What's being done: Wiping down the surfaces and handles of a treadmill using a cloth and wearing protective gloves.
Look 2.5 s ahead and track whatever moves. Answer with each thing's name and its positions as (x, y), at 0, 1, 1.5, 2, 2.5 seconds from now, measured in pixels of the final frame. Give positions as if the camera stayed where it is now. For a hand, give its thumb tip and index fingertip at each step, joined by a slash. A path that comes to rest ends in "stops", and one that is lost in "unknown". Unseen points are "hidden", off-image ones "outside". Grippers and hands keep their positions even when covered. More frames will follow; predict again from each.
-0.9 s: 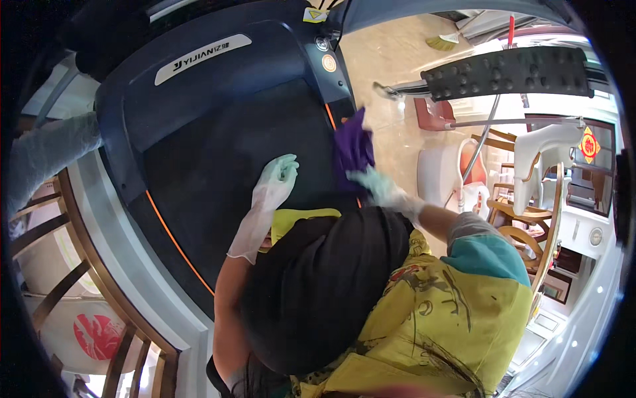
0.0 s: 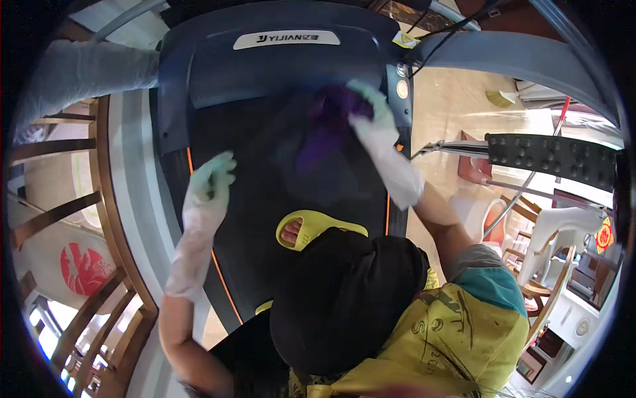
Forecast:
purple cloth: (330, 121) (282, 143) (336, 64) (235, 239) (165, 174)
left hand: (221, 174)/(226, 159) (207, 249)/(205, 235) (205, 259)/(204, 244) (212, 300)/(207, 286) (255, 351)/(249, 344)
right hand: (351, 115)/(352, 88) (287, 144)/(292, 109) (347, 57)/(357, 34) (243, 242)/(222, 244) (175, 188)/(166, 182)

